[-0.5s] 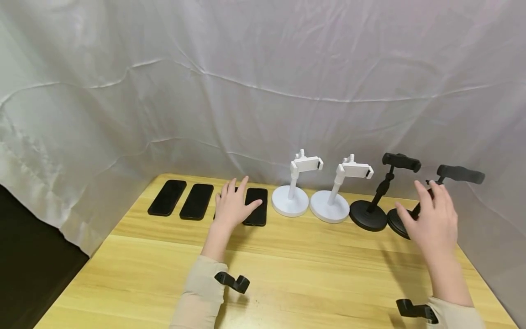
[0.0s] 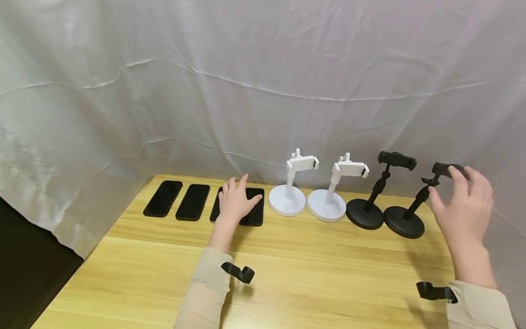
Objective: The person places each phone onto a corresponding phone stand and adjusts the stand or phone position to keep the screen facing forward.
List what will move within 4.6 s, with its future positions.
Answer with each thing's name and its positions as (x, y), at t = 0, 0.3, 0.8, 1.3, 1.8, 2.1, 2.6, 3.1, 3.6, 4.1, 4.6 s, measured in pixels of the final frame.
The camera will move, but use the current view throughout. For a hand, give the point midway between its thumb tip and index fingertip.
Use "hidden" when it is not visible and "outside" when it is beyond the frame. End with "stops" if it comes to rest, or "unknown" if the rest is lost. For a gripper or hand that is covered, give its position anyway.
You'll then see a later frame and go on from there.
left hand: (256, 184) (261, 184) (268, 186) (265, 189) (264, 191) (264, 192) (264, 193) (265, 187) (267, 186) (268, 187) (272, 189)
right hand: (444, 176) (459, 171) stops

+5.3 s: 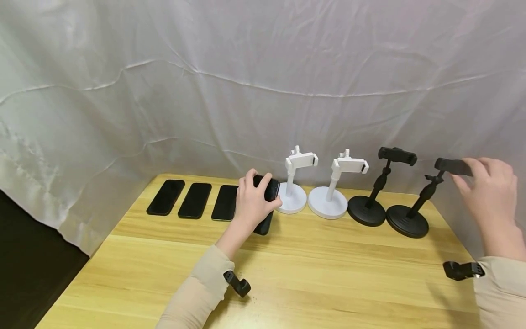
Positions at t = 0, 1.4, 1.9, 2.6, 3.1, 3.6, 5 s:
black smartphone: (265, 205) (292, 201) (303, 198) (313, 197) (324, 196) (342, 193) (381, 184)
left hand: (276, 187) (305, 181) (315, 178) (327, 178) (337, 176) (356, 174) (402, 166)
right hand: (464, 169) (468, 173) (463, 169) (461, 175) (459, 171) (468, 173) (481, 179)

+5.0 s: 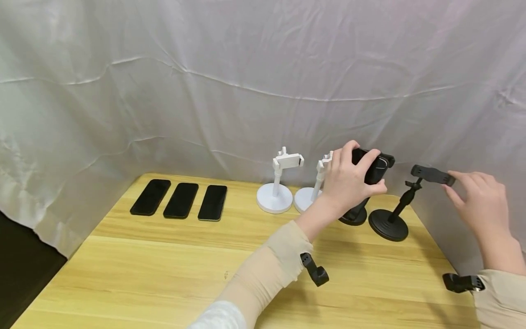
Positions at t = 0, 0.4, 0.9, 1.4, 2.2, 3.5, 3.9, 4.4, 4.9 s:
black smartphone: (362, 184) (370, 182) (388, 178) (398, 174) (415, 174) (440, 175) (442, 176) (441, 173) (441, 172)
left hand: (381, 166) (388, 164) (408, 160) (418, 156) (434, 158) (462, 156) (464, 155) (464, 150) (464, 150)

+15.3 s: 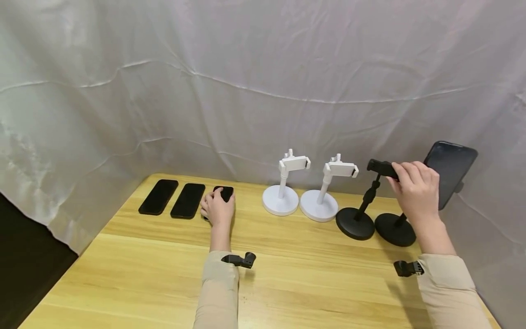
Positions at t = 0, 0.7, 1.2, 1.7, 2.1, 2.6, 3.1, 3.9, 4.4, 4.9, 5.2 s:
black smartphone with pale edge: (219, 204) (218, 204) (219, 204) (220, 205) (221, 201) (221, 196) (221, 187) (227, 174) (238, 170) (252, 168) (265, 167)
left hand: (230, 190) (229, 190) (226, 189) (227, 193) (227, 188) (228, 179) (228, 168) (233, 154) (245, 153) (258, 152) (271, 152)

